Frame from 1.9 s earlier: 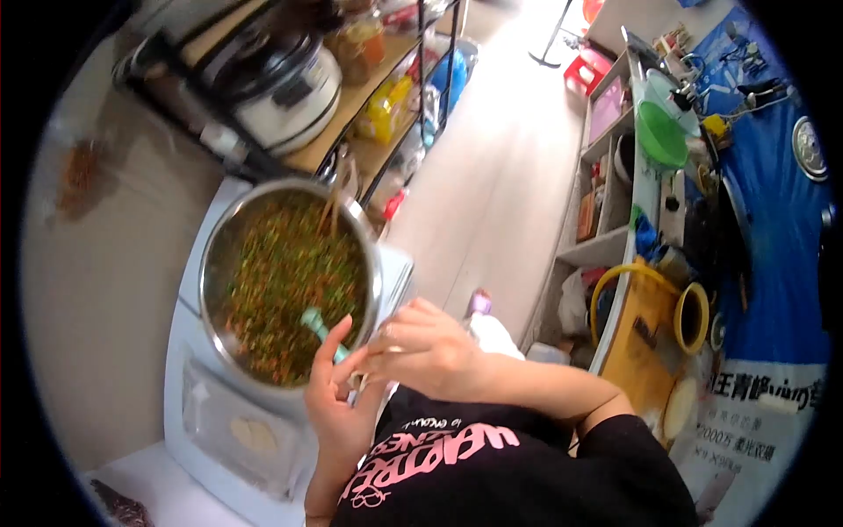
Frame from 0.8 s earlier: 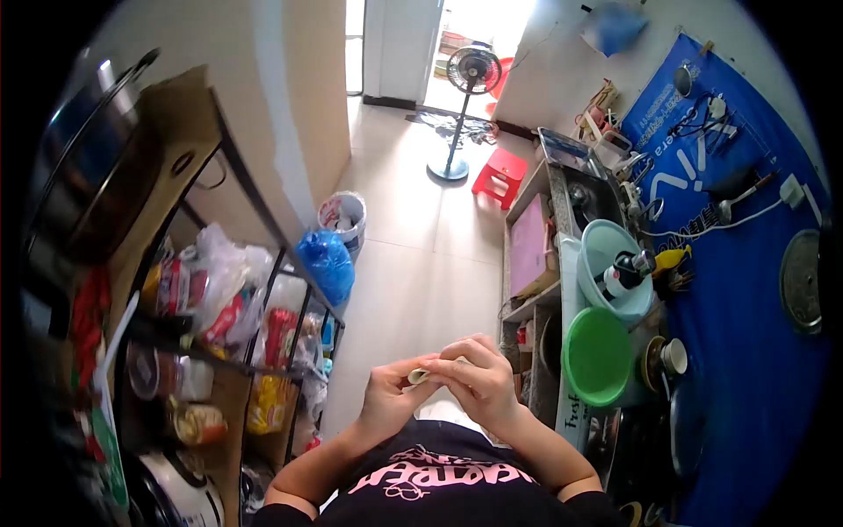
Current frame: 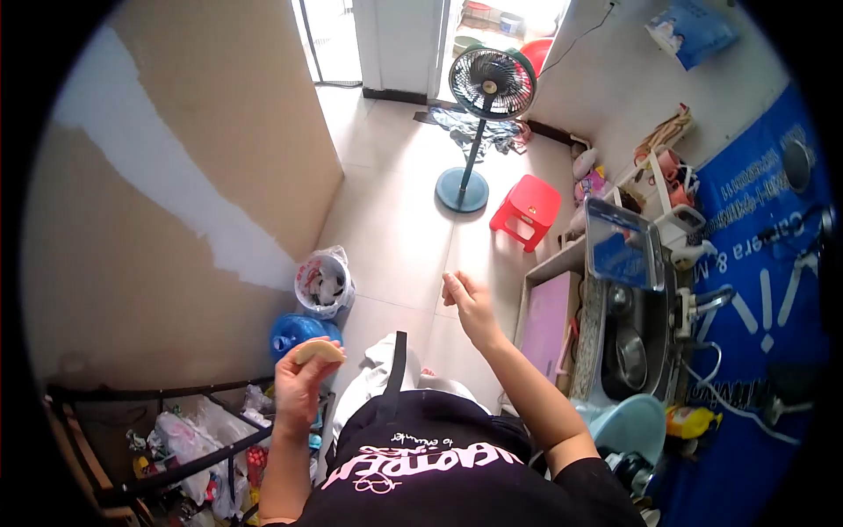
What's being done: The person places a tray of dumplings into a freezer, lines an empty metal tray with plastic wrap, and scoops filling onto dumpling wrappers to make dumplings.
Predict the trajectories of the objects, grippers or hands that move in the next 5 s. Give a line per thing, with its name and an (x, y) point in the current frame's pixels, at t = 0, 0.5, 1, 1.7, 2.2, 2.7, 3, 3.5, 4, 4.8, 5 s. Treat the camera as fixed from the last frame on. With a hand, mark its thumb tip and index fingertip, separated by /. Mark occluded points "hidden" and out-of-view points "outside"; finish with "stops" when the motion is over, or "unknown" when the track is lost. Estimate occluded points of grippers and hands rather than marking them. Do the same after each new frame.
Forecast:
folded dumpling: (317, 352) (348, 132) (375, 97) (408, 105) (410, 110) (409, 106) (409, 104) (408, 100) (406, 108) (393, 143) (376, 211)
left hand: (323, 353)/(327, 340) (347, 132)/(351, 130) (375, 92)/(368, 98) (410, 98)/(396, 108) (413, 102)/(399, 114) unknown
right hand: (446, 280)/(442, 288) (552, 136)/(550, 139) (531, 120)/(528, 122) (513, 126)/(512, 130) (526, 141)/(525, 144) (532, 142)/(532, 145) (533, 143)/(533, 146) (531, 143)/(532, 146) (528, 142)/(528, 145) (511, 173)/(517, 173) (428, 161)/(432, 167)

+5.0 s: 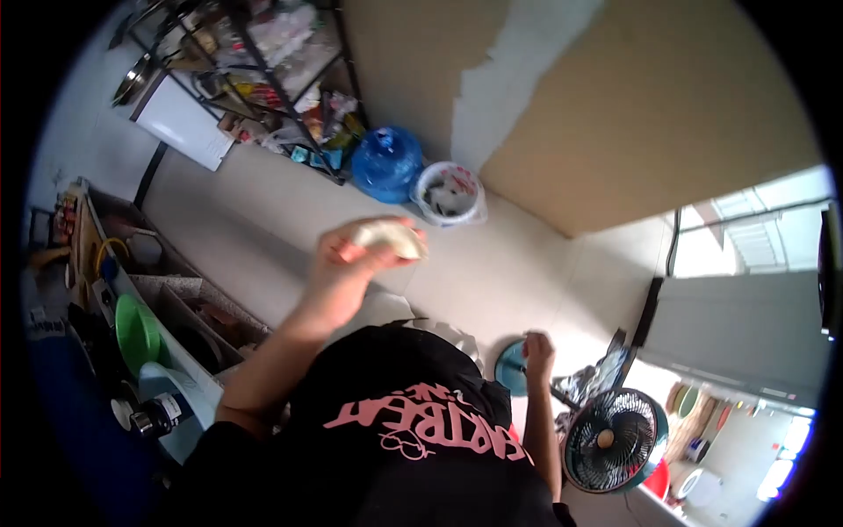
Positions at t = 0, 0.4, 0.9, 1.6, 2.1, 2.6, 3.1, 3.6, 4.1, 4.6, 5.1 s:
folded dumpling: (387, 238) (193, 201) (135, 161) (96, 156) (86, 139) (93, 101) (102, 85) (102, 89) (104, 83) stops
left hand: (393, 249)/(403, 222) (212, 208)/(219, 187) (146, 163)/(150, 155) (100, 154)/(104, 151) (89, 139)/(92, 135) (95, 100)/(98, 98) (103, 86)/(106, 86) (103, 91)/(105, 93) (107, 86)/(108, 86) (108, 82)/(110, 80) (105, 80)/(110, 78)
right hand: (532, 335)/(524, 339) (201, 200)/(191, 185) (135, 155)/(131, 156) (96, 153)/(96, 154) (87, 138)/(87, 137) (95, 99)/(95, 97) (105, 80)/(106, 78) (104, 86)/(105, 85) (106, 78)/(108, 76) stops

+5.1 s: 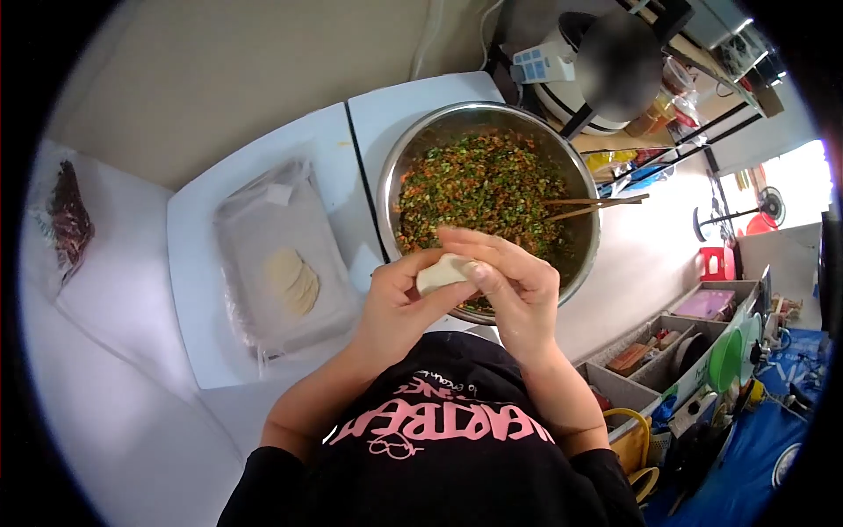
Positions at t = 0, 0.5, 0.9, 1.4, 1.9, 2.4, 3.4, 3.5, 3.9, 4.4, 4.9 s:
folded dumpling: (445, 273) (444, 272) (447, 267) (430, 262) (418, 286) (353, 231) (292, 186) stops
round dumpling wrapper: (283, 267) (283, 267) (283, 267) (283, 267) (283, 267) (283, 267) (283, 267) (283, 267) (283, 267) (286, 266) (264, 264)
mint green plastic spoon: (501, 289) (501, 289) (501, 289) (501, 289) (501, 289) (501, 289) (501, 289) (501, 289) (501, 289) (503, 279) (546, 275)
left hand: (464, 286)/(467, 259) (452, 285)/(459, 261) (451, 276)/(460, 260) (434, 269)/(442, 256) (431, 302)/(440, 254) (350, 241)/(348, 214) (294, 192)/(285, 186) (294, 193)/(285, 187) (277, 249)/(273, 245) (277, 255)/(273, 255) (243, 260)/(251, 247)
right hand: (474, 262)/(456, 249) (484, 269)/(486, 278) (483, 275)/(485, 291) (464, 284)/(464, 300) (435, 282)/(434, 270) (396, 279)/(381, 240) (510, 279)/(504, 256) (517, 280)/(511, 259) (538, 319)/(521, 293) (508, 314)/(505, 289) (585, 284)/(571, 278)

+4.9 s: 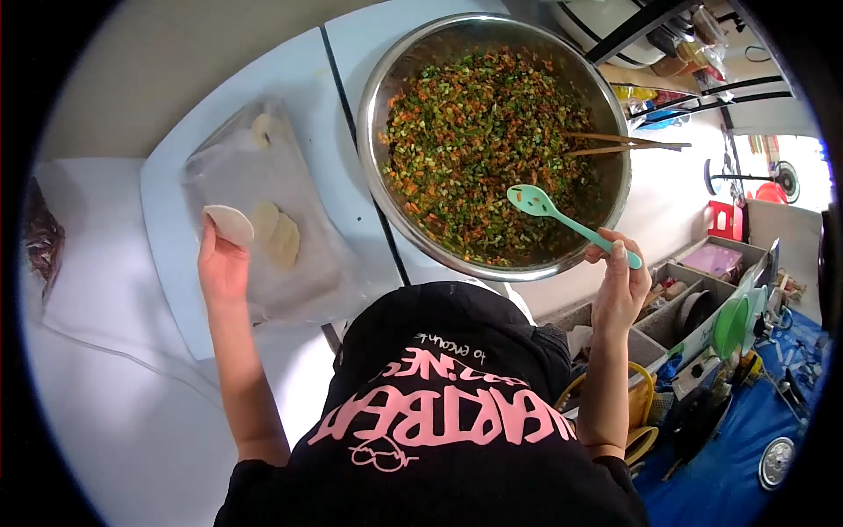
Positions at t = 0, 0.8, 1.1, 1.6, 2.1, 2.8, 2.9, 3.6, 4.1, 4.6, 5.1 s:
round dumpling wrapper: (230, 224) (353, 237) (340, 236) (347, 220) (433, 208) (477, 220) (452, 214) (384, 217) (363, 196) (370, 196) (385, 197)
mint green plastic spoon: (569, 223) (535, 246) (535, 246) (535, 246) (535, 246) (535, 246) (535, 246) (544, 216) (519, 227) (547, 245) (524, 261)
small pale vegetable scrap: hidden hidden (505, 223) (649, 266) (603, 422) hidden hidden hidden hidden hidden hidden
left hand: (207, 224)/(215, 208) (317, 213)/(336, 202) (308, 218)/(324, 203) (313, 210)/(337, 184) (399, 174)/(433, 160) (432, 193)/(465, 174) (412, 188)/(435, 166) (346, 202)/(381, 185) (335, 183)/(366, 165) (349, 183)/(375, 162) (363, 185)/(389, 165)
right hand: (619, 243)/(601, 232) (508, 242)/(503, 230) (532, 227)/(528, 221) (661, 285)/(654, 277) (602, 425)/(599, 425) (642, 389)/(643, 389) (638, 332)/(646, 328) (563, 238)/(559, 226) (541, 254)/(536, 234) (574, 259)/(564, 251) (548, 280)/(543, 263)

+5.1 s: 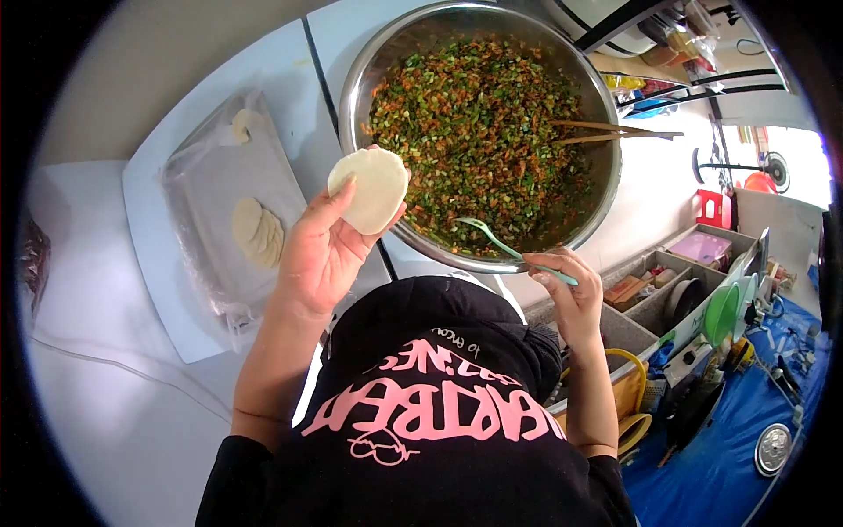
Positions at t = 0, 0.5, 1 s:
round dumpling wrapper: (369, 190) (372, 186) (459, 187)
mint green plastic spoon: (514, 252) (525, 237) (533, 201)
left hand: (345, 178)/(373, 156) (348, 172)/(377, 149) (419, 157)/(466, 144)
right hand: (539, 272)/(533, 254) (582, 241)/(557, 240) (621, 227)/(588, 215)

